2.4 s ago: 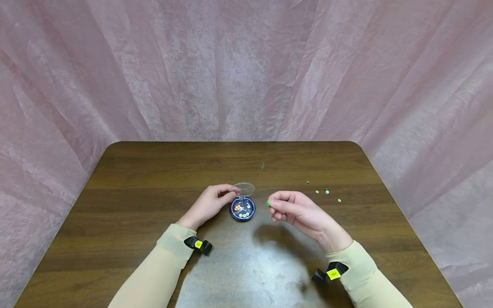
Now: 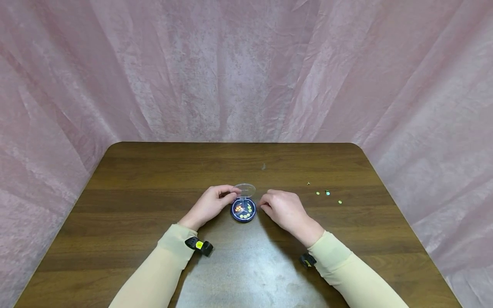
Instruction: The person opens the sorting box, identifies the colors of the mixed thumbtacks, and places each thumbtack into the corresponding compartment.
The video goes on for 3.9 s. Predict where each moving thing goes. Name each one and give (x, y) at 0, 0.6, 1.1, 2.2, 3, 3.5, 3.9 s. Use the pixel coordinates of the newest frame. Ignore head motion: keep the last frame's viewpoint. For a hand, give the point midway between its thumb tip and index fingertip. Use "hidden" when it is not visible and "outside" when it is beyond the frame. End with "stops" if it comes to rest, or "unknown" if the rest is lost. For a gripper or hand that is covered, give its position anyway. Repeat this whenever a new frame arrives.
pale mint thumbtack: (309, 183) hidden hidden (303, 186) (301, 187) (292, 186) (274, 186)
right hand: (259, 206) (303, 185) (307, 182) (303, 185) (304, 186) (292, 186) (274, 186)

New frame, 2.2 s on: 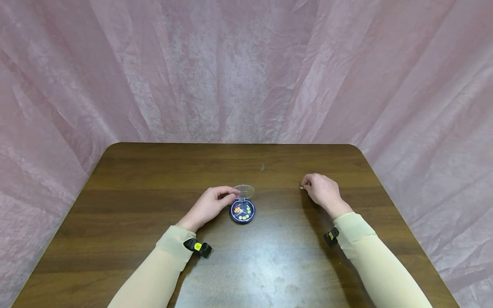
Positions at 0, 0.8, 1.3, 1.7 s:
pale mint thumbtack: (301, 187) (300, 187) (290, 187) (273, 187)
right hand: (302, 186) (302, 187) (291, 187) (272, 187)

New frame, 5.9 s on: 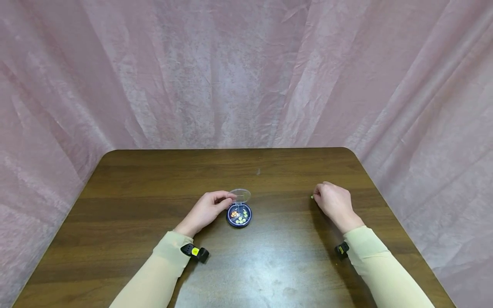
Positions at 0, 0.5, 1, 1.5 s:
green thumbtack: (312, 197) (304, 196) (295, 195) (282, 192)
right hand: (313, 196) (312, 196) (294, 196) (281, 194)

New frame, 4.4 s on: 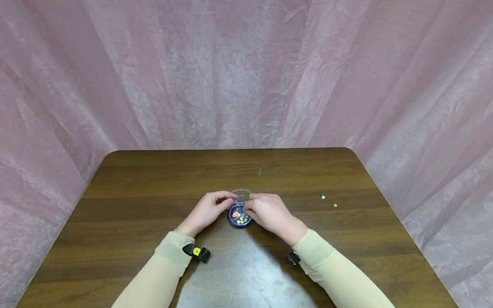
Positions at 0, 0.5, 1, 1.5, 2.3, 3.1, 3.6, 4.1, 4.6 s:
green thumbtack: (322, 195) (322, 195) (322, 195) (322, 195) (322, 195) (322, 195) (307, 193) (293, 191) (280, 190)
right hand: (244, 212) (273, 202) (315, 197) (321, 194) (316, 194) (311, 192) (310, 195) (291, 193) (279, 195)

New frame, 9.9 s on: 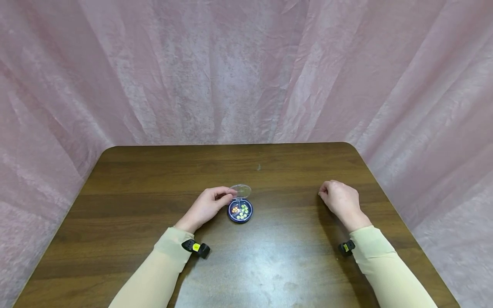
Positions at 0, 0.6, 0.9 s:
pale blue thumbtack: hidden (311, 191) (293, 191)
right hand: (319, 193) (310, 192) (293, 192)

